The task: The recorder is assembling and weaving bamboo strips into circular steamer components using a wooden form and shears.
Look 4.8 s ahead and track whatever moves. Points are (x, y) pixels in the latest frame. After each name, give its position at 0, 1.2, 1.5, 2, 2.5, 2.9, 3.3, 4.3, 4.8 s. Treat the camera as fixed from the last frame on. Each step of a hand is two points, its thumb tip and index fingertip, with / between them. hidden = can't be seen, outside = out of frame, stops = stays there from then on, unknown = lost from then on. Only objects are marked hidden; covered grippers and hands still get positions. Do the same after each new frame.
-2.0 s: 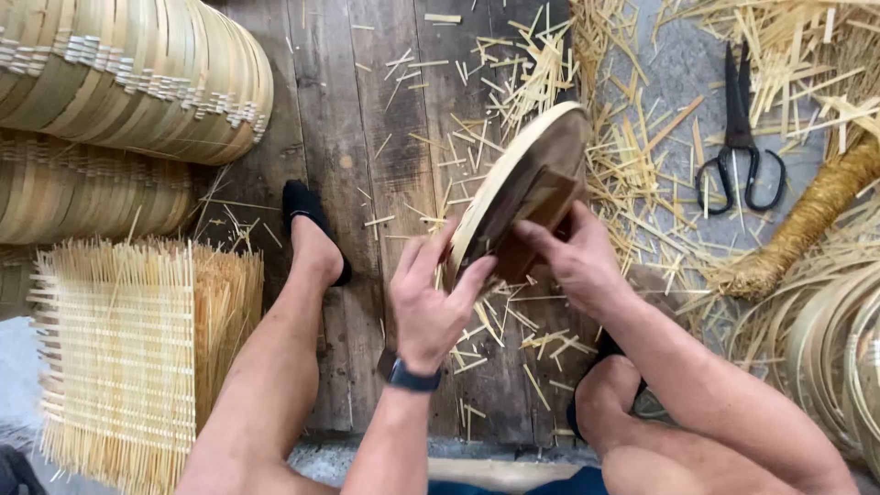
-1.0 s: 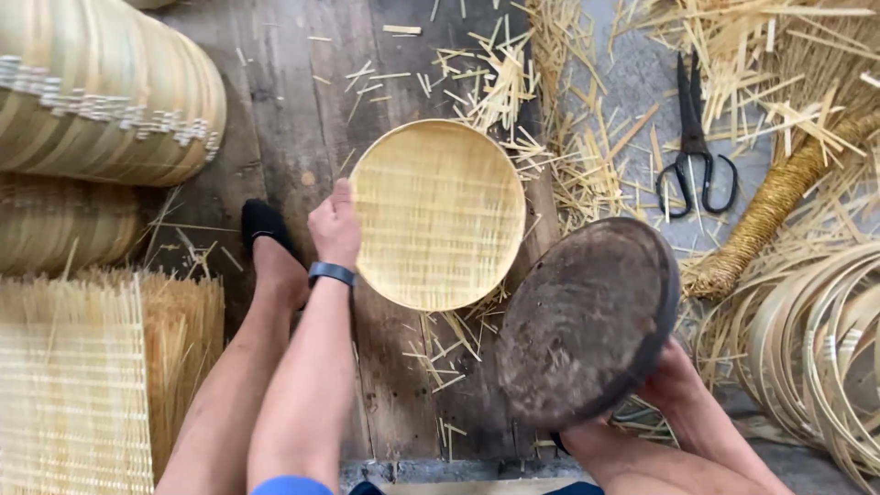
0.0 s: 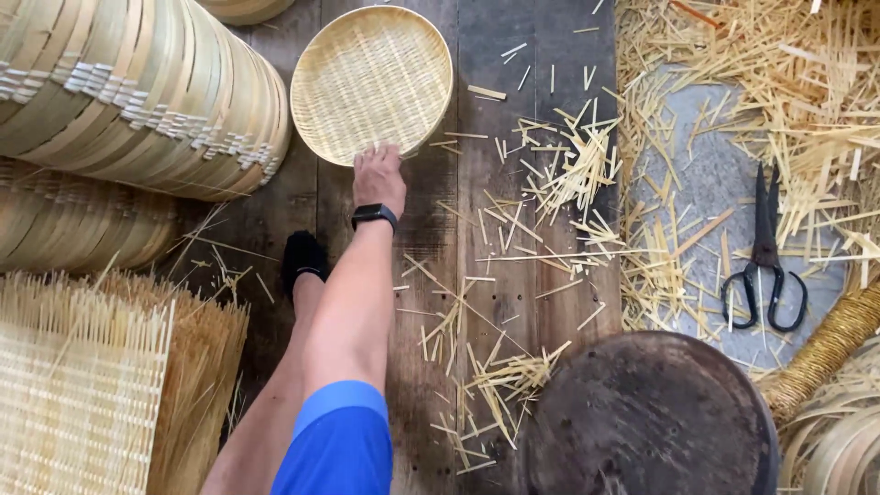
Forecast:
round woven bamboo tray: (371, 85) (363, 137) stops
woven bamboo mat: (72, 399) outside (504, 338) (522, 312) (515, 310) (518, 309) (515, 310) (511, 393) (511, 393)
thin bamboo hoop: hidden hidden hidden hidden hidden hidden outside (623, 350) (556, 368)
left hand: (394, 164)/(394, 144) outside (461, 486)/(481, 451) (466, 352)/(435, 317) (501, 426)/(535, 361) (502, 428)/(539, 365) (505, 446)/(534, 372) (421, 329)/(454, 353) (380, 317)/(401, 352)

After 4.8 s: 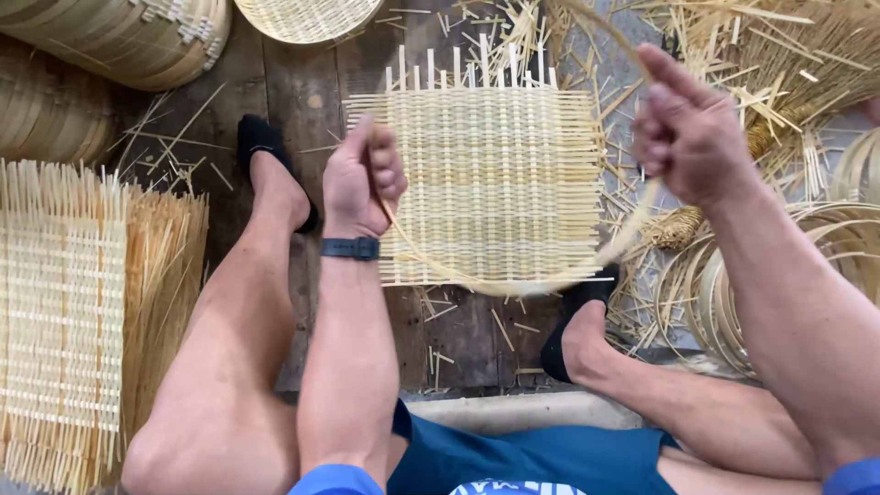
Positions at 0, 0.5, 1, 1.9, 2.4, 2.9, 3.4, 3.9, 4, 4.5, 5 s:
woven bamboo mat: (474, 182) (474, 182) (474, 182) (474, 182) (474, 182) (474, 182) (490, 153) (495, 174) stops
thin bamboo hoop: (512, 138) (507, 135) (483, 153) (472, 186) (479, 183) (475, 194) (499, 176) (489, 203) (487, 196) (480, 199) (486, 188)
left hand: (348, 111)/(373, 138) (374, 112)/(405, 143) (349, 133)/(371, 151) (379, 189)/(376, 180) (388, 195)/(381, 183) (388, 194)/(380, 189) (468, 102)/(467, 101) (478, 108)/(467, 122) (472, 100)/(457, 123) (467, 109)/(451, 124) (407, 122)/(405, 123)
right hand: (639, 95)/(621, 69) (630, 95)/(616, 72) (597, 128)/(591, 100) (557, 175)/(562, 170) (564, 182)/(573, 174) (562, 193)/(570, 183) (460, 269)/(453, 227) (500, 116)/(498, 119) (496, 104)/(493, 108) (521, 115)/(522, 135) (426, 106)/(440, 116)

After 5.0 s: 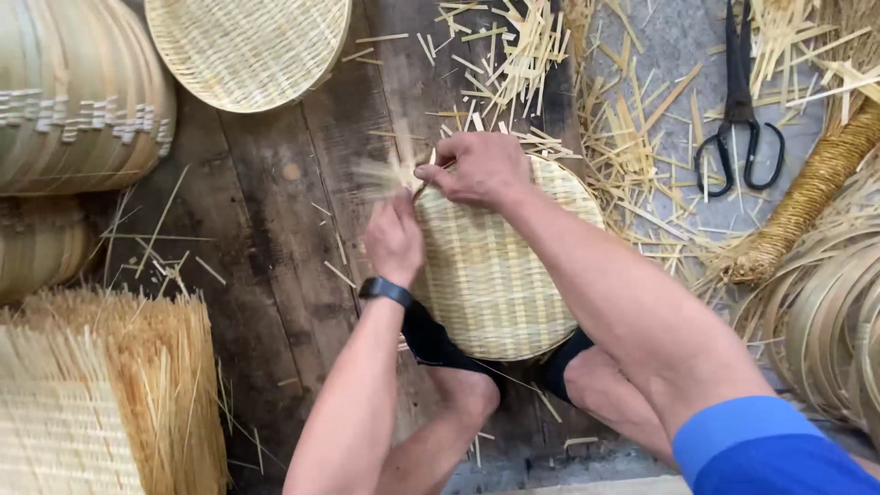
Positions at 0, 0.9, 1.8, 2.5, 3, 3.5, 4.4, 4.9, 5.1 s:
woven bamboo mat: (502, 254) (468, 229) (509, 261) (519, 272) (509, 273) (495, 270) (503, 263) (506, 270) (506, 272)
thin bamboo hoop: (503, 256) (467, 222) hidden hidden hidden hidden hidden hidden hidden
black metal shears: (738, 114) (738, 114) (738, 114) (738, 114) (717, 128) (681, 246) (631, 189) (598, 195) (604, 215)
left hand: (399, 181)/(398, 175) (353, 224)/(354, 227) (391, 244)/(388, 232) (516, 285)/(500, 251) (554, 247)/(468, 224) (546, 251)/(471, 215) (538, 281)/(491, 214) (531, 295)/(512, 220) (534, 298)/(513, 221)
right hand: (415, 168)/(436, 167) (634, 248)/(633, 231) (636, 224)/(624, 214) (516, 256)/(495, 217) (691, 182)/(728, 156) (669, 261)/(703, 257) (647, 205)/(661, 195) (617, 213)/(645, 195) (604, 238)/(651, 211)

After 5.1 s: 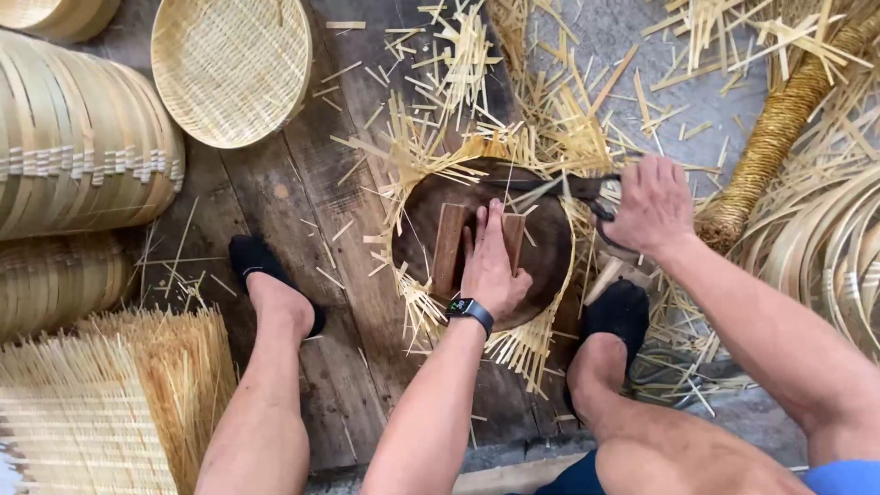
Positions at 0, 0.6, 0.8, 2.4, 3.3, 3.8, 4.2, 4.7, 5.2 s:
round dark wooden form: (483, 243) (481, 244) (479, 238) (476, 250) (483, 253) (480, 257) (479, 258) (473, 254) (476, 261)
woven bamboo mat: (480, 243) (479, 244) (478, 238) (474, 250) (481, 253) (480, 257) (479, 258) (473, 254) (476, 261)
black metal shears: (580, 187) (558, 162) (589, 162) (525, 162) (540, 167) (540, 166) (530, 171) (526, 170) (531, 176)
left hand: (520, 272)/(492, 200) (515, 277)/(495, 206) (505, 280)/(499, 213) (518, 231)/(433, 234) (529, 285)/(475, 220) (507, 302)/(489, 229) (498, 303)/(496, 243) (477, 306)/(501, 261) (473, 314)/(500, 288)
right hand: (590, 211)/(631, 180) (602, 173)/(618, 160) (627, 174)/(648, 170) (582, 172)/(584, 144) (578, 170)/(598, 145) (591, 162)/(599, 153) (582, 172)/(593, 157) (561, 167)/(581, 150) (568, 191)/(575, 150)

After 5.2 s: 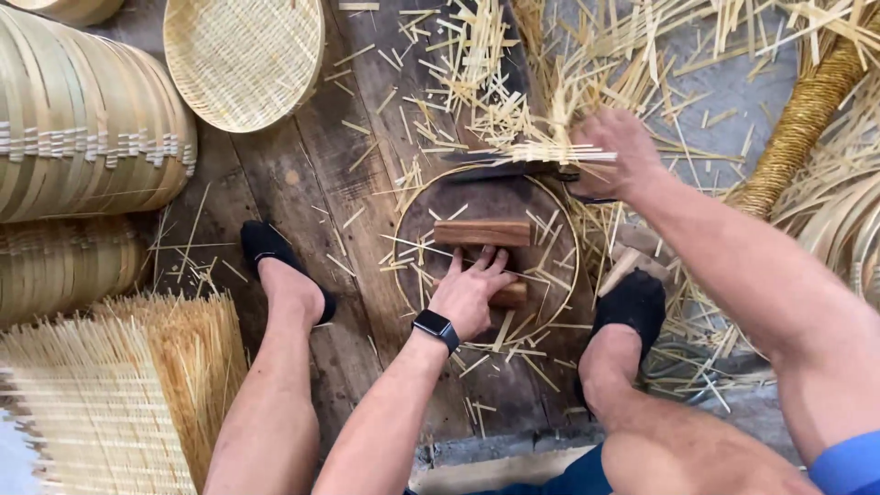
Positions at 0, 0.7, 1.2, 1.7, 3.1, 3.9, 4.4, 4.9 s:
round dark wooden form: (487, 253) (491, 255) (494, 268) (501, 262) (496, 201) (480, 185) (583, 237) (549, 206)
woven bamboo mat: (487, 253) (492, 254) (496, 267) (505, 263) (494, 202) (442, 176) (413, 189) (430, 204)
black metal shears: (543, 166) (705, 97) (705, 77) stops
left hand: (482, 305)/(510, 280) (453, 181)/(447, 177) (514, 169)/(499, 163) (419, 220)/(411, 223) (488, 288)/(482, 295) (400, 241)/(394, 201) (330, 198)/(352, 178) (315, 177)/(339, 187)
right hand: (582, 182)/(590, 140) (674, 159)/(726, 127) (579, 238)/(586, 236) (592, 256)/(609, 258) (589, 222)/(596, 222) (464, 232)/(480, 187) (607, 234)/(589, 197) (588, 234)/(548, 240)

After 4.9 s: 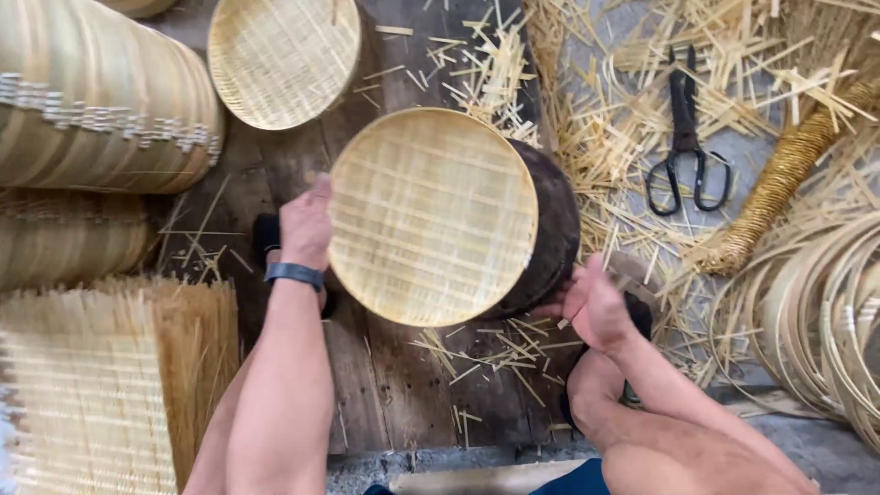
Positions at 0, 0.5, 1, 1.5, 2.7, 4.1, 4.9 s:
round dark wooden form: (543, 231) (484, 220) (484, 220) (484, 220) (484, 220) hidden hidden
woven bamboo mat: (432, 217) (469, 217) (280, 37) (269, 49) (278, 76) (278, 76) hidden
woven bamboo mat: (83, 399) (83, 399) (83, 399) (83, 399) (65, 424) (491, 219) (489, 216)
left hand: (323, 177)/(343, 191) (536, 307)/(536, 267) (320, 149)/(335, 127) (306, 127)/(316, 110) (139, 424)/(145, 433) (402, 248)/(390, 238) (490, 313)/(510, 254)
right hand: (578, 260)/(539, 263) (574, 293)/(565, 286) (603, 300)/(590, 292) (616, 302)/(603, 299) (558, 268)/(551, 290) (592, 223)/(590, 209) (622, 220)/(638, 201)

